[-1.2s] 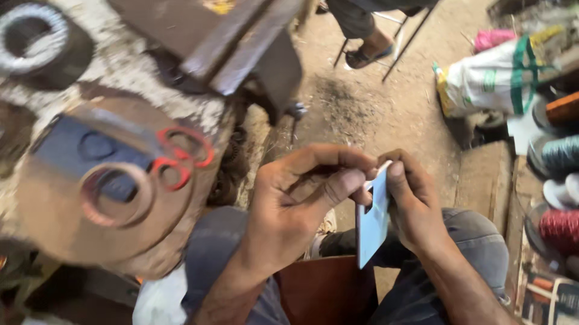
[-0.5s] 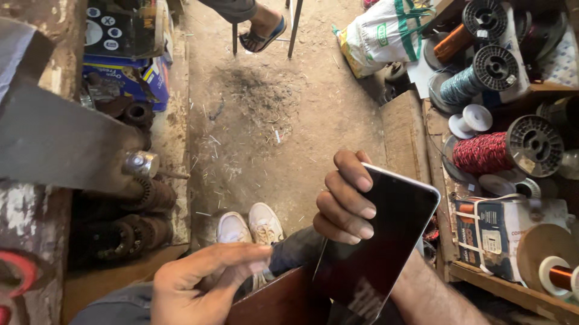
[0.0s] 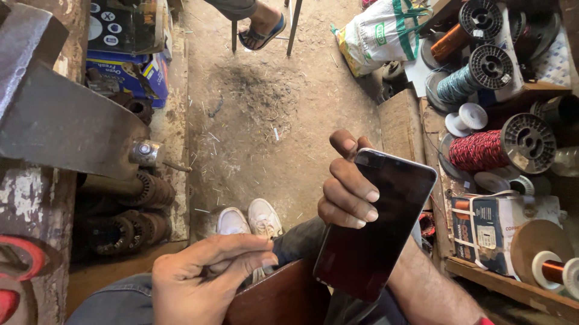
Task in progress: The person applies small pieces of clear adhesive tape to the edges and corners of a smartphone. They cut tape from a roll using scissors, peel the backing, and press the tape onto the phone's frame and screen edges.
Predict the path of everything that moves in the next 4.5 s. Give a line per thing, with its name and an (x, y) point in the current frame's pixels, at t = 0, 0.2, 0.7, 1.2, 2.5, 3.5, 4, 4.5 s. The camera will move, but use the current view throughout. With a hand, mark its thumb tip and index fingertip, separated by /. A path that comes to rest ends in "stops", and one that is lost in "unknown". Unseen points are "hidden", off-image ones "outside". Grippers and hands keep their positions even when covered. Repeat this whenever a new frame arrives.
light blue smartphone with black screen: (375, 226) (377, 226) (383, 232) (388, 234) (304, 230) (302, 232) (309, 239) (301, 239)
left hand: (263, 257)/(259, 240) (267, 251)/(263, 234) (252, 226)/(226, 180) (284, 235)/(280, 197) (298, 264)/(283, 234) (300, 271)/(284, 246) (301, 275)/(286, 246) (296, 275)/(282, 253)
right hand: (362, 139)/(357, 155) (364, 139)/(352, 148) (370, 144)/(358, 158) (383, 144)/(368, 168) (349, 184)/(343, 158) (337, 178)/(310, 169) (314, 188)/(310, 187) (315, 193)/(300, 187)

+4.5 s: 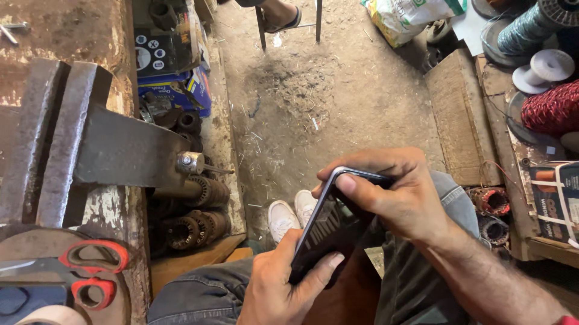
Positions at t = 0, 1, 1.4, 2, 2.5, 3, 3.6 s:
light blue smartphone with black screen: (335, 226) (352, 224) (355, 231) (353, 231) (336, 225) (324, 221) (328, 217)
left hand: (333, 260)/(320, 240) (352, 252)/(339, 219) (353, 256)/(341, 222) (356, 258)/(346, 227) (332, 249)/(339, 227) (283, 237)/(328, 240) (290, 246)/(322, 245)
right hand: (342, 181)/(328, 177) (369, 182)/(339, 188) (405, 182)/(341, 197) (400, 181)/(338, 192) (397, 185)/(308, 195) (368, 226)/(319, 229) (381, 210)/(335, 225)

